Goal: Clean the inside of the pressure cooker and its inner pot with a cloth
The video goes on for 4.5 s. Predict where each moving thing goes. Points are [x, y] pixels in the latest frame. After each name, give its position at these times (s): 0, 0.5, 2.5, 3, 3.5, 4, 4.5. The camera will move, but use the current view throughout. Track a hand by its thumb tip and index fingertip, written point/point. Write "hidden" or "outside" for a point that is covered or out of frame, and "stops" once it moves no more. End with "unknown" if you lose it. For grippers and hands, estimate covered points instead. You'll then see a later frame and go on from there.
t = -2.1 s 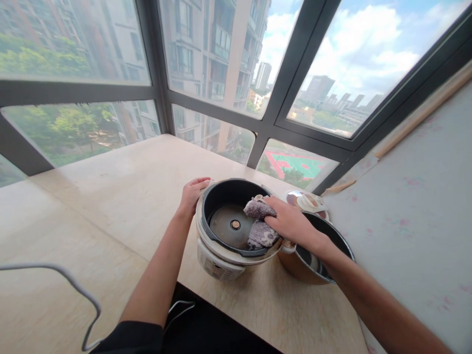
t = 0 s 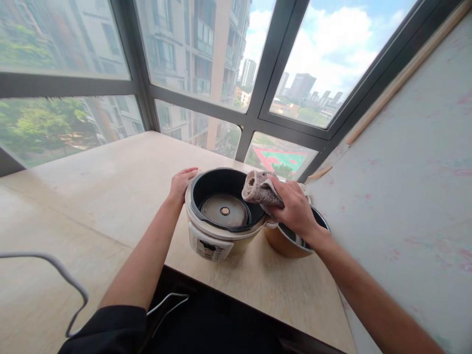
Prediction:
mottled grey-purple cloth: [261, 191] [266, 179] [178, 194] [218, 246] [247, 288] [195, 270] [177, 244]
left hand: [200, 172]/[198, 169] [200, 171]/[197, 169] [147, 178]/[172, 180] [171, 183]/[177, 183] [193, 238]/[187, 227] [217, 279]/[213, 263] [185, 236]/[162, 230]
right hand: [269, 201]/[266, 177] [269, 183]/[275, 164] [167, 205]/[163, 207] [205, 290]/[207, 288] [262, 281]/[250, 270] [217, 324]/[223, 274] [285, 235]/[295, 213]

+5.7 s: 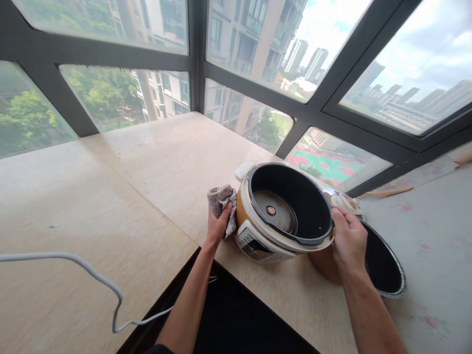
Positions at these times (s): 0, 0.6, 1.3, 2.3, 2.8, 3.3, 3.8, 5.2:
mottled grey-purple cloth: [223, 206] [233, 198] [221, 209] [277, 273] [273, 275] [270, 276] [221, 218] [323, 295]
left hand: [230, 202]/[223, 196] [242, 192]/[230, 182] [231, 206]/[223, 200] [289, 284]/[302, 277] [280, 287]/[298, 274] [268, 277]/[273, 267] [225, 210]/[214, 208] [319, 280]/[300, 263]
right hand: [333, 210]/[330, 206] [335, 209]/[329, 204] [339, 210]/[329, 206] [341, 211]/[331, 206] [340, 211]/[329, 207] [341, 212]/[330, 207] [342, 212]/[330, 207] [344, 236]/[342, 215]

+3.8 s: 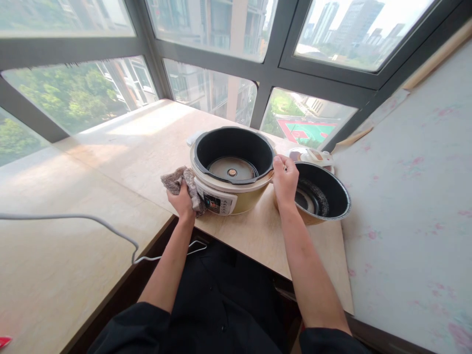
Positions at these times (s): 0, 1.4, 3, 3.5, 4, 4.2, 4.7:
mottled grey-purple cloth: [184, 187] [267, 228] [245, 201] [252, 202] [263, 191] [263, 187] [260, 186]
pressure cooker body: [232, 172] [232, 170] hidden [233, 166] [228, 165] [225, 164] [219, 164]
left hand: [184, 179]/[176, 179] [262, 216]/[254, 210] unknown
right hand: [278, 157]/[274, 157] [277, 176]/[285, 162] [235, 208]/[264, 192] [245, 207]/[270, 192] [255, 195]/[275, 177] [256, 190]/[273, 173] [260, 181]/[269, 167]

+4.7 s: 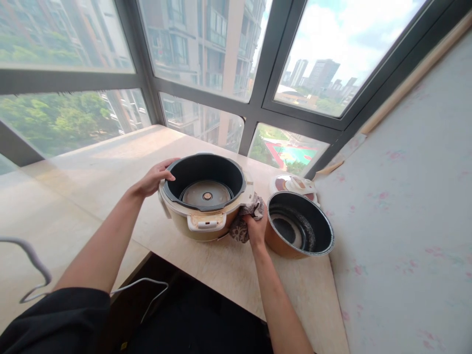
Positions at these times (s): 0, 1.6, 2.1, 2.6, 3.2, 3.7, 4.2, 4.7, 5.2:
mottled grey-purple cloth: [247, 218] [240, 223] [219, 237] [239, 215] [225, 233] [215, 240] [231, 222] [242, 213] [221, 240]
pressure cooker body: [206, 197] hidden [204, 195] [201, 195] [200, 194] [199, 195] [200, 197] [196, 203] [187, 206]
right hand: [246, 214]/[255, 199] [238, 222]/[252, 209] [213, 238]/[237, 225] [238, 214]/[247, 197] [224, 229]/[243, 217] [211, 236]/[236, 224] [226, 223]/[246, 210] [241, 212]/[250, 195] [218, 239]/[237, 223]

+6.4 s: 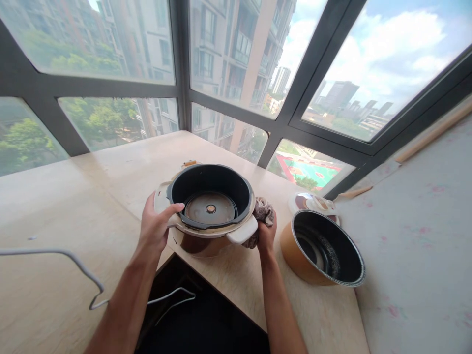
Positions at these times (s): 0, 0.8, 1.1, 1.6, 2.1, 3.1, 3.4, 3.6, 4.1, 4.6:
mottled grey-purple cloth: [260, 217] [229, 230] [241, 218] [249, 200] [246, 174] [249, 171] [250, 170] [257, 180] [275, 208] [222, 243]
pressure cooker body: [211, 209] [202, 198] [203, 198] [202, 197] [202, 197] [201, 195] [210, 200] [218, 205] [223, 207] [224, 205]
left hand: [186, 202]/[172, 189] [175, 172]/[184, 161] [174, 172]/[184, 160] [174, 171]/[181, 164] [154, 170]/[157, 167] [170, 207]/[157, 195] [168, 197]/[166, 185] [177, 180]/[182, 176] [188, 184]/[176, 179] [185, 184]/[178, 177]
right hand: [256, 219]/[264, 206] [222, 232]/[241, 218] [237, 219]/[253, 204] [245, 202]/[254, 184] [246, 169]/[247, 166] unknown

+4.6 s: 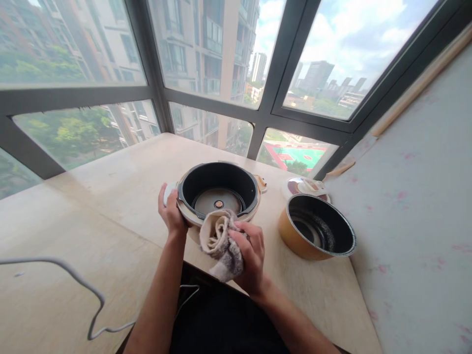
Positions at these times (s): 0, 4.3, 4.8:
mottled grey-purple cloth: [222, 242] [254, 253] [284, 271]
pressure cooker body: [219, 204] [223, 193] [226, 190]
left hand: [175, 190]/[167, 184] [193, 178]/[191, 183] [208, 201]/[197, 193]
right hand: [227, 247]/[231, 231] [266, 238]/[257, 237] [297, 256]/[289, 254]

